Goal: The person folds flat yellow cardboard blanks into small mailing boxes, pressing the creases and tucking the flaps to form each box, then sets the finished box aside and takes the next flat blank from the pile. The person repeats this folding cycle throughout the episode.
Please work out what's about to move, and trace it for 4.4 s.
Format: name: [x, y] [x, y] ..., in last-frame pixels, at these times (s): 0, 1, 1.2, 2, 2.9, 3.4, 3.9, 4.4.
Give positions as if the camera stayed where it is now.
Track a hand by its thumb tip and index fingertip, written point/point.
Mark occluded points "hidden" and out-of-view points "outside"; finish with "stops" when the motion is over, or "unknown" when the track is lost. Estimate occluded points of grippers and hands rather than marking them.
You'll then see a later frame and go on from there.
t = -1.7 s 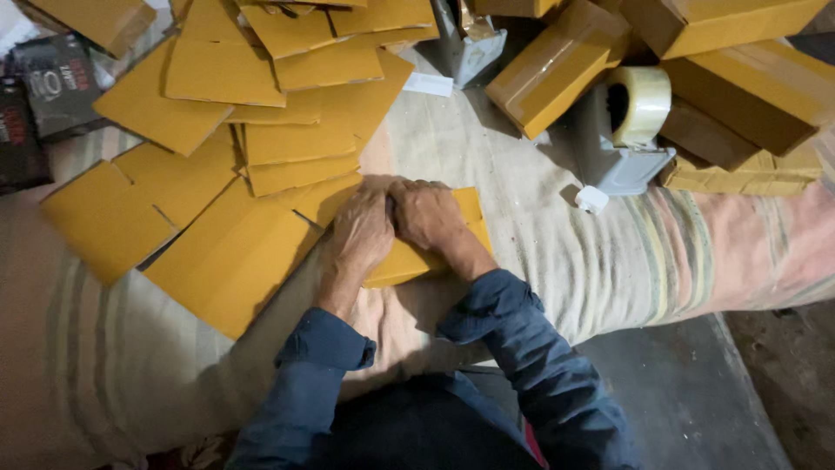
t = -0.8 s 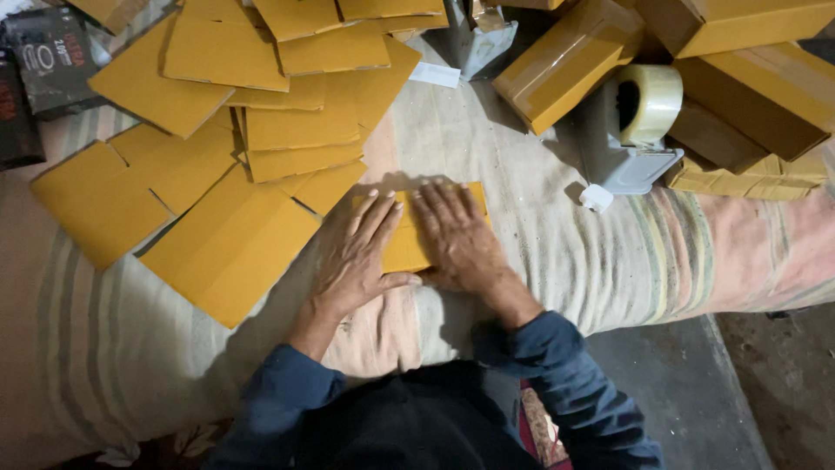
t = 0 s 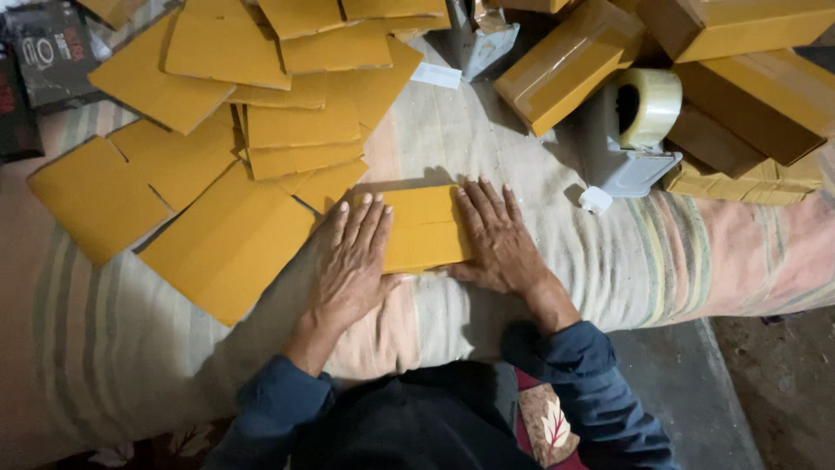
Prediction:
yellow cardboard box blank: [244, 232] [244, 232] [244, 232] [244, 232] [256, 216] [281, 220] [370, 231] [422, 244]
left hand: [401, 278]/[383, 209] [406, 221]/[391, 184] [414, 211]/[395, 183] [400, 227]/[368, 193] [300, 214]/[287, 171] [350, 201]/[330, 181] [364, 258]/[317, 227] [398, 281]/[376, 198]
right hand: [441, 272]/[463, 189] [442, 197]/[457, 166] [430, 204]/[449, 171] [475, 229]/[491, 194] [232, 442]/[180, 366] [447, 241]/[445, 223] [443, 251]/[450, 225] [456, 280]/[465, 244]

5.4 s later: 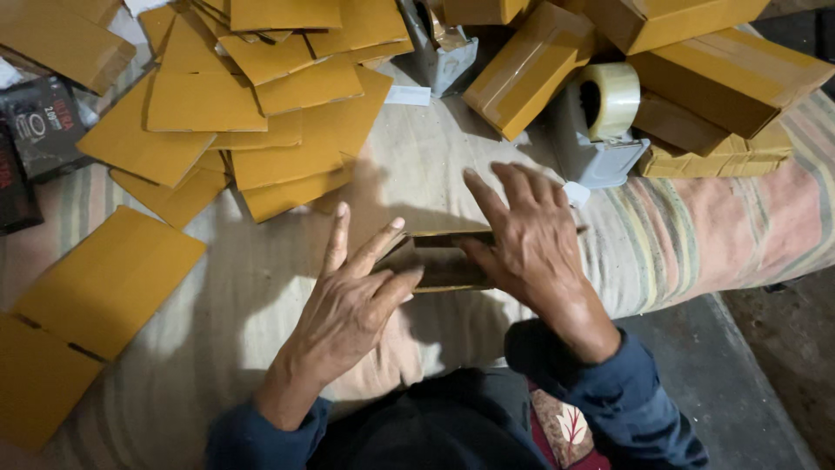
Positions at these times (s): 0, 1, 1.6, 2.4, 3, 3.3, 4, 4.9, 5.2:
yellow cardboard box blank: [450, 261] [433, 243] [421, 237] [434, 240] [431, 242] [423, 241] [431, 241] [425, 244] [420, 243]
left hand: [405, 291]/[414, 270] [389, 274]/[409, 225] [400, 250]/[381, 210] [369, 258]/[373, 225] [355, 258]/[363, 221] [391, 251]/[374, 216] [418, 223]/[391, 187] [418, 206]/[408, 204] [388, 234]/[377, 199]
right hand: [470, 235]/[473, 183] [403, 184]/[418, 158] [475, 212]/[491, 186] [393, 246]/[407, 194] [379, 248]/[387, 199] [453, 214]/[474, 171] [452, 216]/[468, 174] [449, 221]/[453, 185] [444, 216]/[453, 190]

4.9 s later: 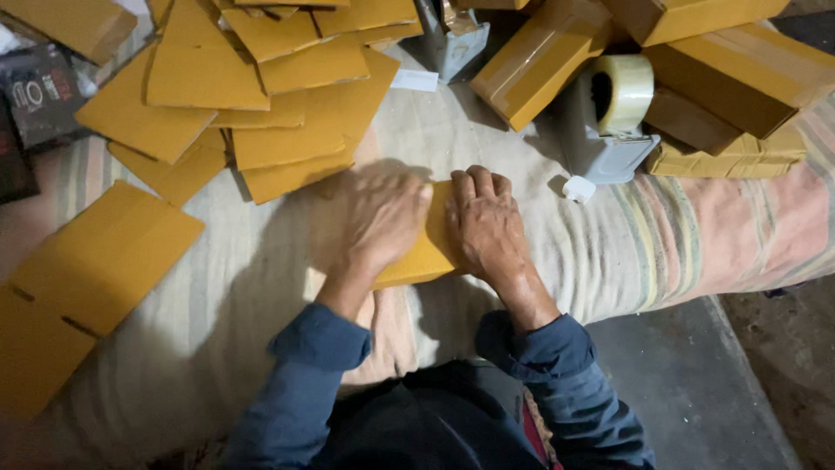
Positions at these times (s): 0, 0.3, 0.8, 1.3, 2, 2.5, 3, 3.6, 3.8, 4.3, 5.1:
yellow cardboard box blank: [425, 232] [421, 231] [418, 235] [425, 231] [430, 229] [410, 195] [396, 250] [397, 238] [400, 242] [406, 248] [406, 254]
left hand: [420, 194]/[411, 192] [389, 221]/[380, 185] [386, 223]/[381, 187] [415, 288]/[411, 213] [377, 221]/[370, 214] [374, 243]/[321, 162] [366, 264]/[294, 211] [356, 225]/[353, 223] [352, 255]/[343, 270] [368, 277]/[375, 277] [378, 253]/[336, 207]
right hand: [451, 211]/[457, 175] [447, 205]/[456, 179] [423, 208]/[433, 171] [423, 287]/[429, 189] [480, 211]/[479, 192] [462, 229]/[485, 140] [436, 346]/[447, 288] [430, 275]/[440, 214] [423, 288]/[436, 216] [431, 300]/[424, 225] [443, 253]/[473, 207]

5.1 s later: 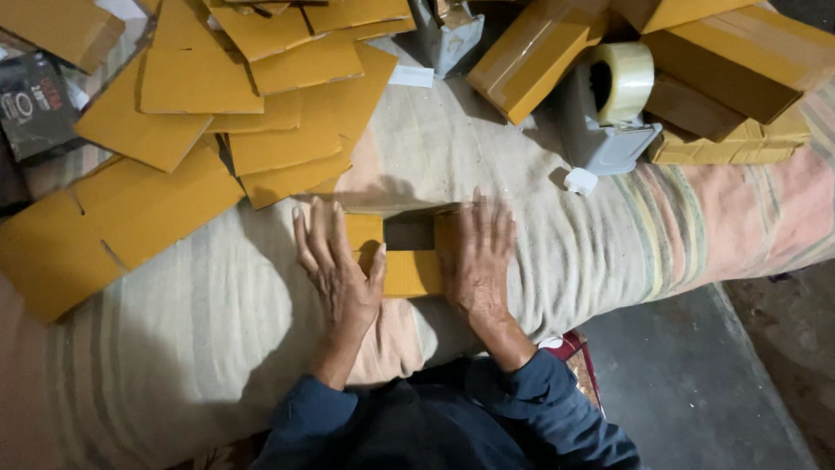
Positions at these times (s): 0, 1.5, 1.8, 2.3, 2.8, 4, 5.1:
left hand: [380, 254]/[336, 209] [338, 245]/[326, 211] [355, 249]/[339, 210] [393, 216]/[384, 218] [442, 196]/[433, 199] [365, 190]/[367, 190] [391, 303]/[367, 229]
right hand: [445, 250]/[473, 203] [340, 236]/[352, 203] [429, 209]/[440, 203] [440, 205]/[452, 198] [449, 197]/[460, 193] [374, 223]/[381, 212] [421, 294]/[428, 196]

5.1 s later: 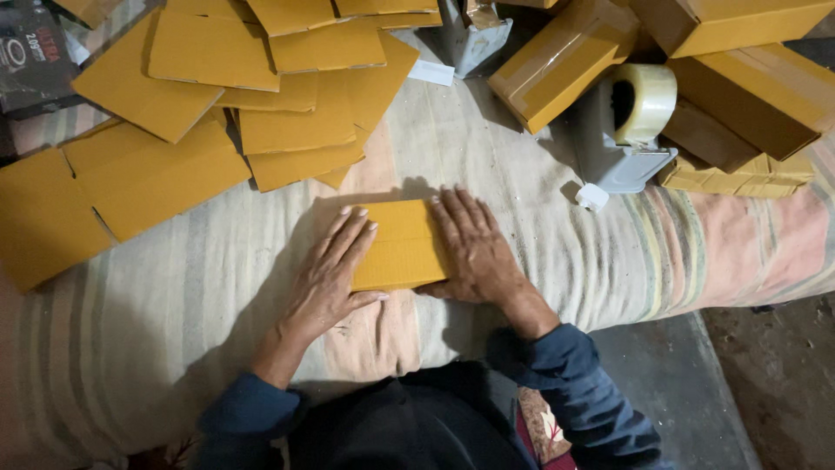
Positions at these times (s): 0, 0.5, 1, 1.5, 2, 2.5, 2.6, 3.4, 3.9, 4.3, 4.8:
yellow cardboard box blank: [404, 243] [409, 242] [407, 241] [414, 238] [410, 242] [412, 243] [409, 245] [409, 240] [419, 251] [416, 247] [424, 248]
left hand: [387, 300]/[370, 223] [394, 298]/[393, 225] [405, 291]/[394, 223] [409, 227]/[398, 194] [391, 198]/[383, 197] [393, 199]/[384, 197] [389, 202]/[378, 204] [374, 226]/[340, 207] [376, 245]/[349, 211] [369, 234]/[346, 200] [359, 237]/[349, 204]
right hand: [418, 293]/[436, 195] [417, 288]/[430, 198] [414, 295]/[421, 205] [415, 238]/[431, 194] [396, 206]/[404, 199] [398, 211]/[407, 203] [404, 202]/[416, 198] [411, 254]/[428, 207] [474, 211]/[491, 182] [429, 228]/[489, 181] [468, 240]/[510, 201]

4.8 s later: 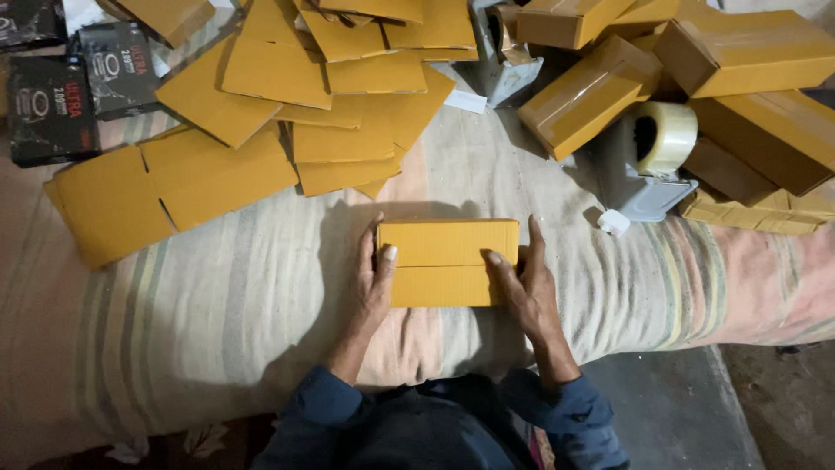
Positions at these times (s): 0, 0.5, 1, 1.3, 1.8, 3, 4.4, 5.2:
yellow cardboard box blank: [447, 262] [120, 384] hidden hidden hidden hidden hidden hidden
yellow cardboard box blank: [176, 187] [176, 187] [182, 199] [324, 261] [436, 244] [438, 229] stops
left hand: [387, 246]/[379, 217] [221, 190]/[252, 176] [202, 180]/[225, 185] [336, 293]/[357, 293] [274, 290]/[300, 263] [410, 261]/[376, 207] [403, 235]/[382, 211] [378, 238]/[383, 202]
right hand: [490, 258]/[532, 224] [314, 385]/[297, 322] [428, 272]/[418, 256] [450, 265]/[443, 239] [540, 244]/[535, 227] [514, 240]/[504, 211] [491, 205]/[512, 182] [377, 242]/[389, 192]

